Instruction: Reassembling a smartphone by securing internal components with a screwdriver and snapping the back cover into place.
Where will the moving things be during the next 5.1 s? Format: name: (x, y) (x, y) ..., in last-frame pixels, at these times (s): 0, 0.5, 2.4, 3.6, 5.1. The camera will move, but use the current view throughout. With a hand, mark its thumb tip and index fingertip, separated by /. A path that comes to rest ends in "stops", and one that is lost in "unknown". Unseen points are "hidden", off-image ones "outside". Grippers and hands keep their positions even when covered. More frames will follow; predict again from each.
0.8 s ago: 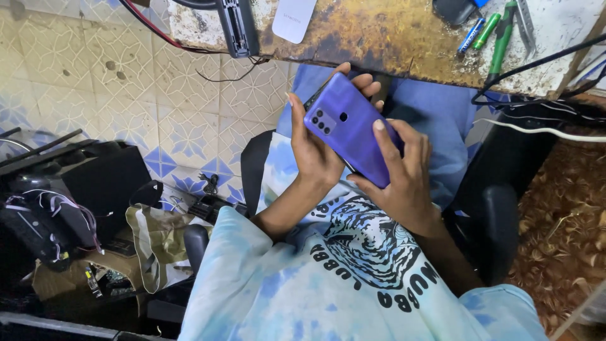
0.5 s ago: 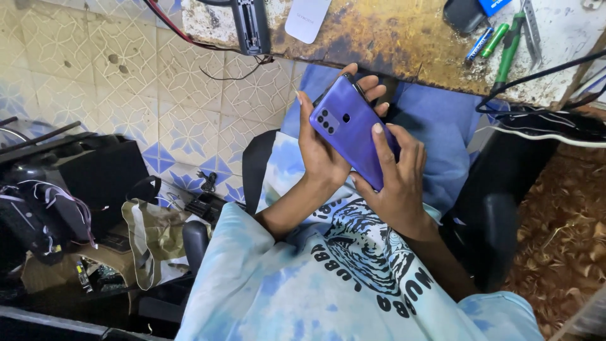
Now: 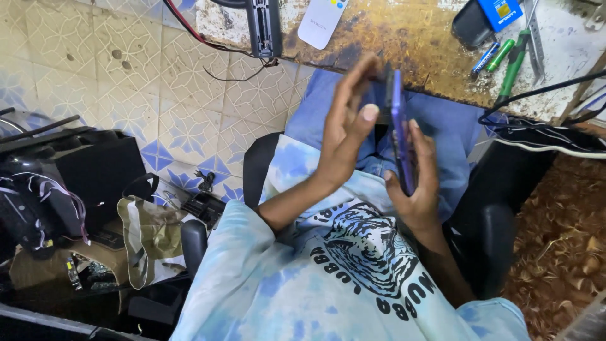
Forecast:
purple smartphone with back cover: (401, 131) (443, 125) (430, 134) (402, 106) (385, 112)
white remote control: (325, 17) hidden outside (306, 7) (306, 7)
left hand: (369, 105)/(370, 56) outside outside (380, 91)/(414, 69) (378, 100)/(396, 61)
right hand: (388, 169)/(413, 125) (415, 164)/(428, 130) (415, 175)/(430, 134) (407, 158)/(420, 112) (441, 172)/(426, 165)

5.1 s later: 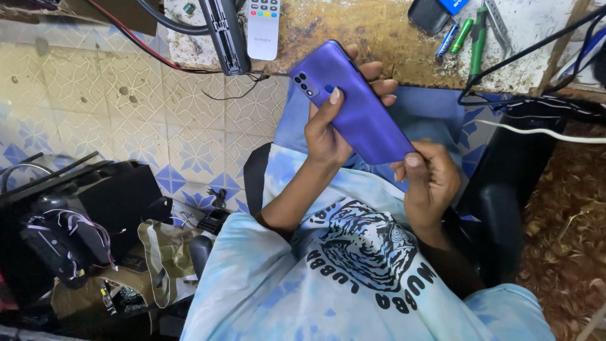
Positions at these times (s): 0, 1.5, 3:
purple smartphone with back cover: (350, 104) (367, 132) (404, 138)
left hand: (339, 93)/(354, 54) (352, 124)/(358, 111) (392, 110)/(361, 136)
right hand: (413, 155)/(402, 151) (368, 140)/(377, 133) (452, 96)/(440, 112)

